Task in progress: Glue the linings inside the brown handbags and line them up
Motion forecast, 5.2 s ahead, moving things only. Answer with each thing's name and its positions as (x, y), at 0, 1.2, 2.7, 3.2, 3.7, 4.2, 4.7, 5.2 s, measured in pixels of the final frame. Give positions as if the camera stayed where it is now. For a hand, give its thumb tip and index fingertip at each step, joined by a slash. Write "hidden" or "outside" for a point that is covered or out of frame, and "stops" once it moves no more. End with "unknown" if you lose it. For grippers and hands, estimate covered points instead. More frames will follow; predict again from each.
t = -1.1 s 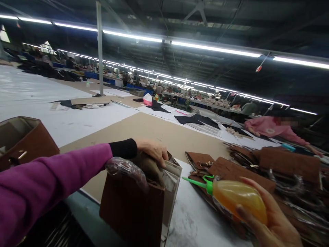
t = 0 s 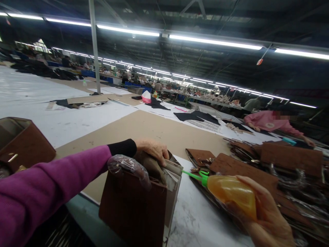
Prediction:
brown handbag with tan lining: (141, 196) (143, 200) (144, 201) (145, 200) stops
amber glue bottle with green nozzle: (229, 193) (228, 200) (217, 228) (210, 242) (224, 220) (230, 218) (218, 238) outside
left hand: (163, 167)/(162, 167) (164, 169)/(162, 169) (166, 171)/(164, 172) (167, 172)/(164, 173) stops
right hand: (230, 200)/(237, 179) (227, 204)/(234, 185) (217, 236)/(220, 213) outside/(210, 226) (223, 226)/(230, 205) (229, 224)/(238, 205) (216, 244)/(222, 220) outside/(209, 227)

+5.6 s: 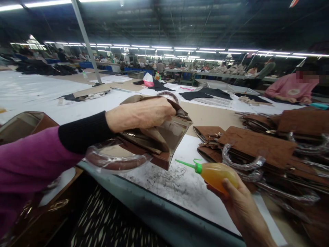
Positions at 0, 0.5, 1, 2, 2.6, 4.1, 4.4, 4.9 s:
brown handbag with tan lining: (153, 158) (149, 147) (146, 154) (142, 160) stops
amber glue bottle with green nozzle: (218, 176) (197, 158) (192, 155) (192, 163) (192, 168) (187, 185) (190, 192) (188, 195)
right hand: (223, 176)/(220, 166) (198, 156)/(202, 151) (190, 153)/(197, 148) (192, 160)/(196, 156) (191, 164)/(194, 161) (186, 185)/(189, 177) (190, 188)/(190, 183) (189, 189)/(187, 186)

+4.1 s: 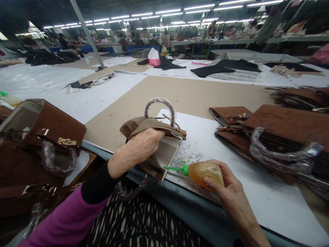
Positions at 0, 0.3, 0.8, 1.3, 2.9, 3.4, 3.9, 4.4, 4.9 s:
brown handbag with tan lining: (153, 147) (153, 147) (153, 146) (154, 141) (160, 123) (165, 127) (173, 132) (174, 136) (164, 130)
amber glue bottle with green nozzle: (204, 174) (208, 182) (206, 185) (205, 171) hidden hidden (247, 120) (283, 143) (260, 103)
left hand: (157, 137)/(166, 133) (158, 135)/(167, 132) (156, 134)/(166, 133) (161, 123)/(168, 126) (168, 106)/(170, 111) unknown
right hand: (204, 175)/(207, 165) (209, 179)/(208, 171) (207, 179)/(204, 174) (204, 172)/(211, 161) unknown

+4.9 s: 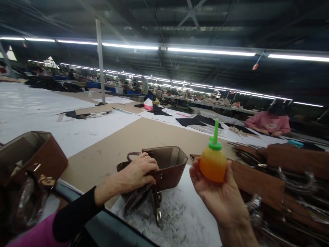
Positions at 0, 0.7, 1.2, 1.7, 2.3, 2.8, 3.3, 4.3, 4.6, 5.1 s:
brown handbag with tan lining: (155, 175) (160, 171) (162, 170) (165, 170) (150, 182) (151, 187) (149, 192) (149, 191) (149, 191) (150, 188)
amber glue bottle with green nozzle: (213, 162) (187, 143) (187, 143) (191, 146) (206, 163) (221, 181) (212, 181) (212, 192) (209, 200) (205, 217)
left hand: (158, 185)/(158, 178) (155, 159)/(146, 152) (151, 154)/(146, 155) (156, 150)/(154, 152) (167, 160)/(167, 154) (170, 165)/(169, 159) (169, 169)/(166, 163) (169, 168)/(168, 164) stops
right hand: (227, 160)/(210, 154) (194, 139)/(185, 140) (192, 140)/(185, 140) (201, 142)/(191, 141) unknown

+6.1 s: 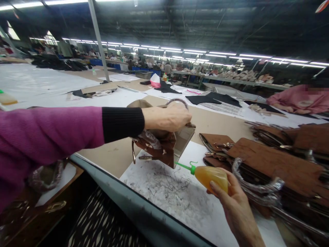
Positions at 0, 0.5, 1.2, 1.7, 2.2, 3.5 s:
brown handbag with tan lining: (162, 137) (152, 143) (147, 151) (145, 154) (143, 157) (142, 158)
amber glue bottle with green nozzle: (210, 178) (202, 165) (199, 166) (198, 171) (197, 175) (197, 195)
left hand: (179, 125)/(181, 126) (170, 139)/(169, 141) (164, 149)/(166, 147) (160, 153)/(165, 149) (162, 154)/(164, 152) (161, 154)/(163, 153)
right hand: (213, 180)/(216, 170) (201, 166)/(207, 159) (199, 166)/(204, 160) (199, 171)/(202, 166) (198, 173)/(199, 169) (200, 190)/(195, 186)

